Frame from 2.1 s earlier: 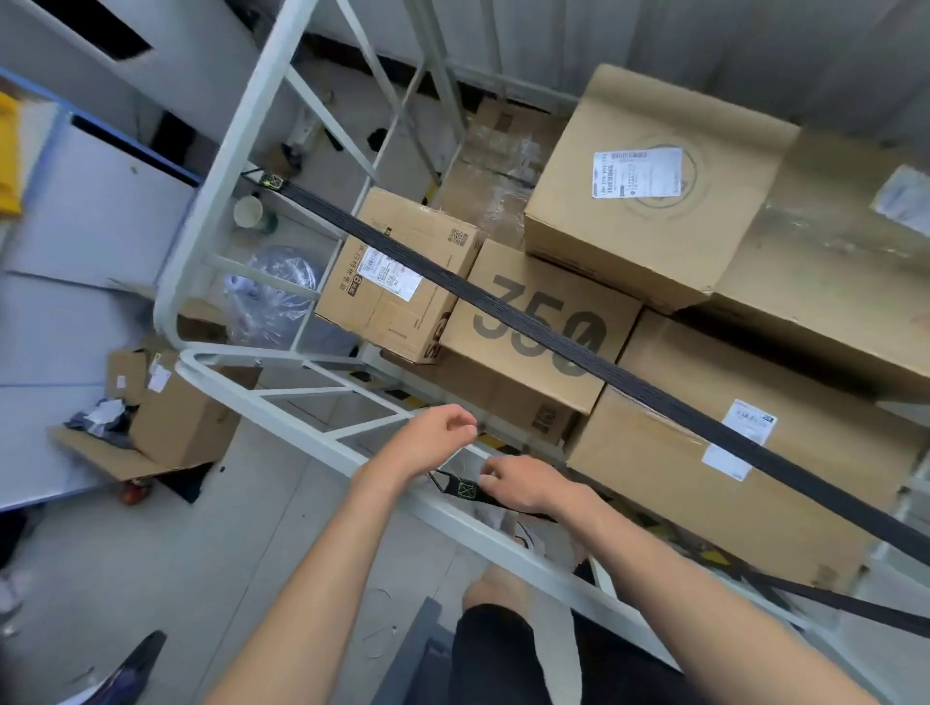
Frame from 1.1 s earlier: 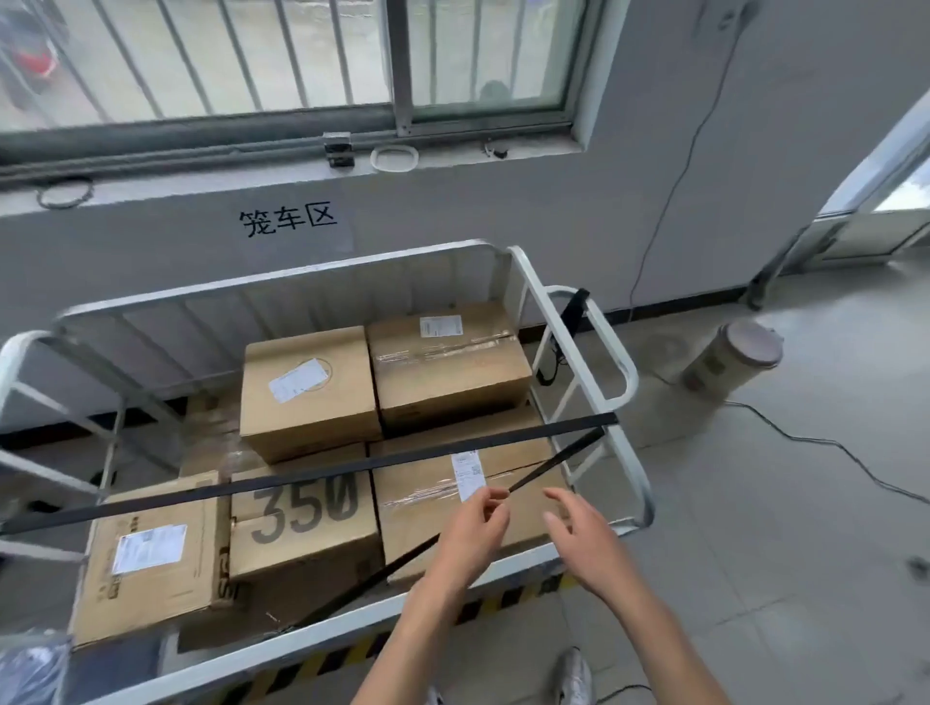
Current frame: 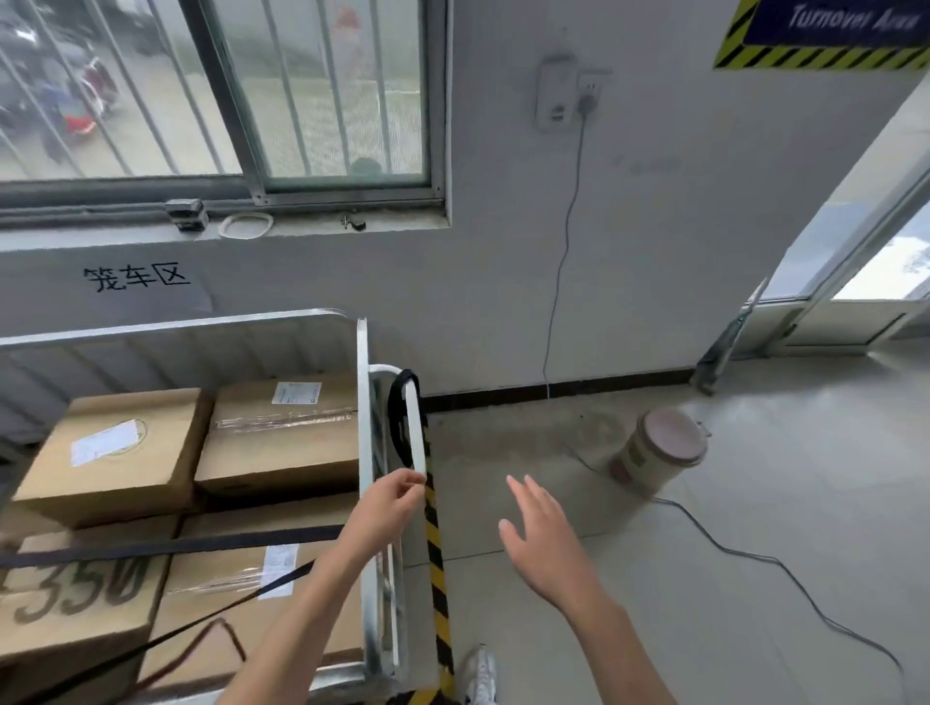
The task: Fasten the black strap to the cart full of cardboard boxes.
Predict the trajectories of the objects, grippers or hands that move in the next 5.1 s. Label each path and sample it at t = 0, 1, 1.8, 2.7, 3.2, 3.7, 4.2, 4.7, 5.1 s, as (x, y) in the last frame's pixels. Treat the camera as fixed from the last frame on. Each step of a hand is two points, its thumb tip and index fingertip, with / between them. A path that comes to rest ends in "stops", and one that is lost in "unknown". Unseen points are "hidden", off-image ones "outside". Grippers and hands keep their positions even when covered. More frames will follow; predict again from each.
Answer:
black elastic strap with metal hooks: (398, 414) (398, 414) (408, 407) (396, 364) (323, 347) (324, 352) (272, 376) (249, 382) (243, 387)
left hand: (423, 487)/(427, 477) (454, 370)/(449, 367) (413, 365)/(430, 375) (391, 306)/(393, 311) (350, 265)/(336, 278) (262, 252)/(250, 249) (165, 253)/(149, 240) (200, 314)/(189, 311) (193, 316)/(188, 316)
right hand: (504, 518)/(510, 472) (501, 380)/(477, 372) (435, 328)/(420, 335) (424, 316)/(405, 324) (381, 291)/(391, 293) (305, 285)/(314, 286) (279, 323)/(271, 314) (316, 352)/(311, 352) (307, 358)/(304, 358)

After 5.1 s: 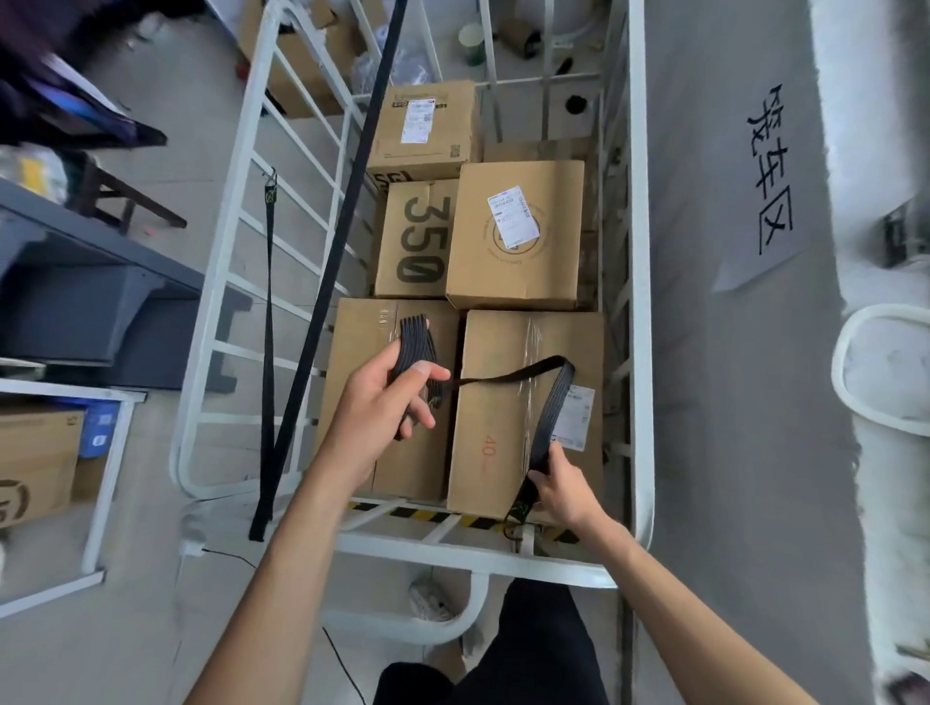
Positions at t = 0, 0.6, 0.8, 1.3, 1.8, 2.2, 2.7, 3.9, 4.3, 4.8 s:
black elastic strap with metal hooks: (501, 378) (432, 384) (412, 424) (254, 495) outside outside outside outside outside outside
left hand: (426, 362)/(440, 349) (306, 386)/(314, 375) (276, 387)/(281, 369) outside/(13, 448) outside outside outside outside outside outside
right hand: (532, 472)/(539, 465) (537, 500)/(545, 497) (571, 500)/(575, 495) (466, 446)/(464, 453) (214, 462)/(213, 481) (44, 413)/(56, 430) outside outside outside outside

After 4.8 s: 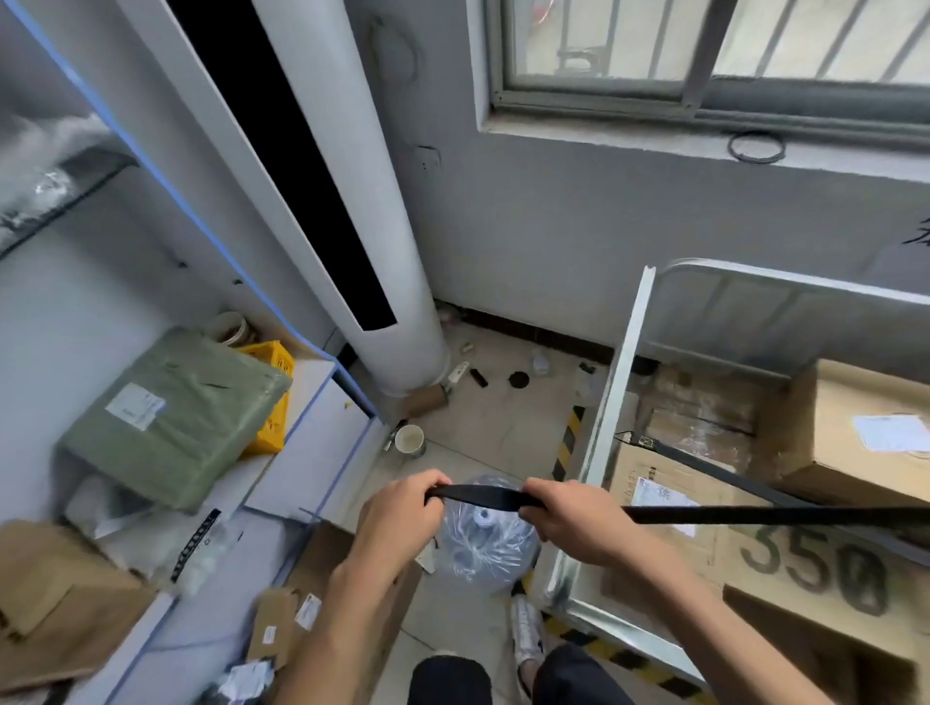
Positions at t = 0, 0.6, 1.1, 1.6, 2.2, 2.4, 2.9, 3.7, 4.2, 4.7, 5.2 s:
black elastic strap with metal hooks: (683, 515) (684, 428) (695, 447) (625, 368) (692, 370) (716, 383) (755, 373) (795, 369) (815, 368) (828, 372) (834, 364)
left hand: (431, 499)/(448, 490) (446, 384)/(445, 387) (490, 365)/(510, 352) (537, 297)/(546, 293) (559, 324)/(560, 324) (577, 325)/(584, 323) (614, 339)/(620, 338) (688, 343)/(694, 355) (621, 333)/(614, 330) (741, 329)/(729, 348) (740, 342)/(750, 343)
right hand: (521, 507)/(530, 511) (514, 404)/(525, 423) (552, 419)/(551, 437) (512, 340)/(510, 363) (541, 342)/(545, 342) (558, 347)/(568, 340) (595, 328)/(609, 328) (695, 331)/(701, 348) (768, 336)/(804, 342) (784, 340)/(805, 340) (763, 331)/(779, 315)

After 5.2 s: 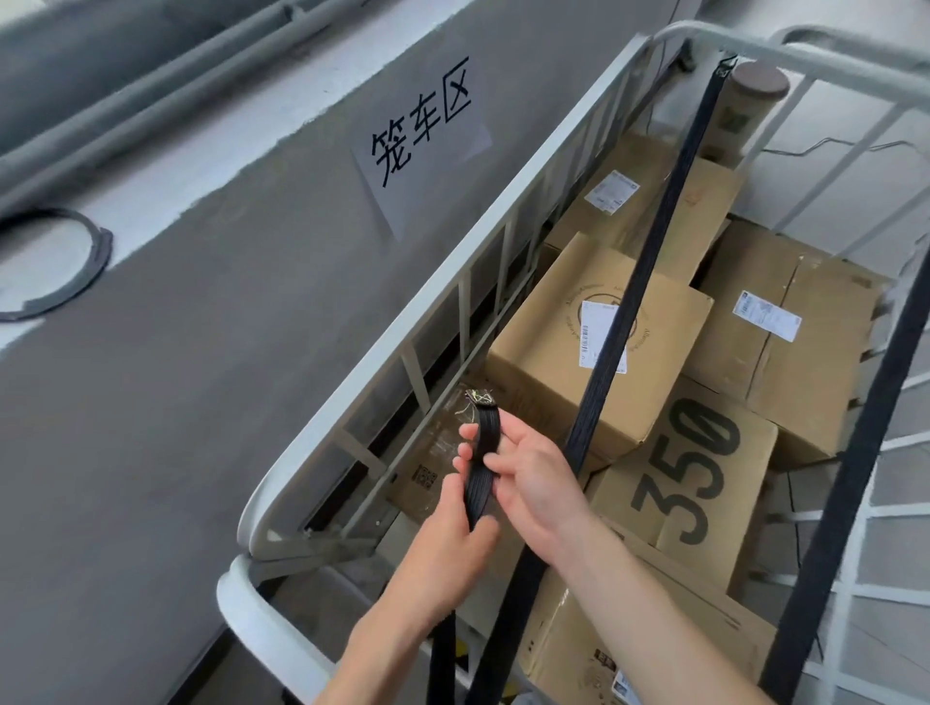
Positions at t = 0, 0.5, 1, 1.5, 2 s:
black elastic strap with metal hooks: (593, 407) (584, 426) (599, 384) (623, 302) (614, 308)
left hand: (497, 513)/(492, 486) (481, 456)/(499, 490) (487, 378)/(504, 390) (513, 299)/(523, 307) (496, 288)/(507, 276)
right hand: (484, 461)/(461, 420) (485, 408)/(465, 426) (498, 341)/(480, 346) (530, 275)/(516, 270) (507, 264)/(494, 267)

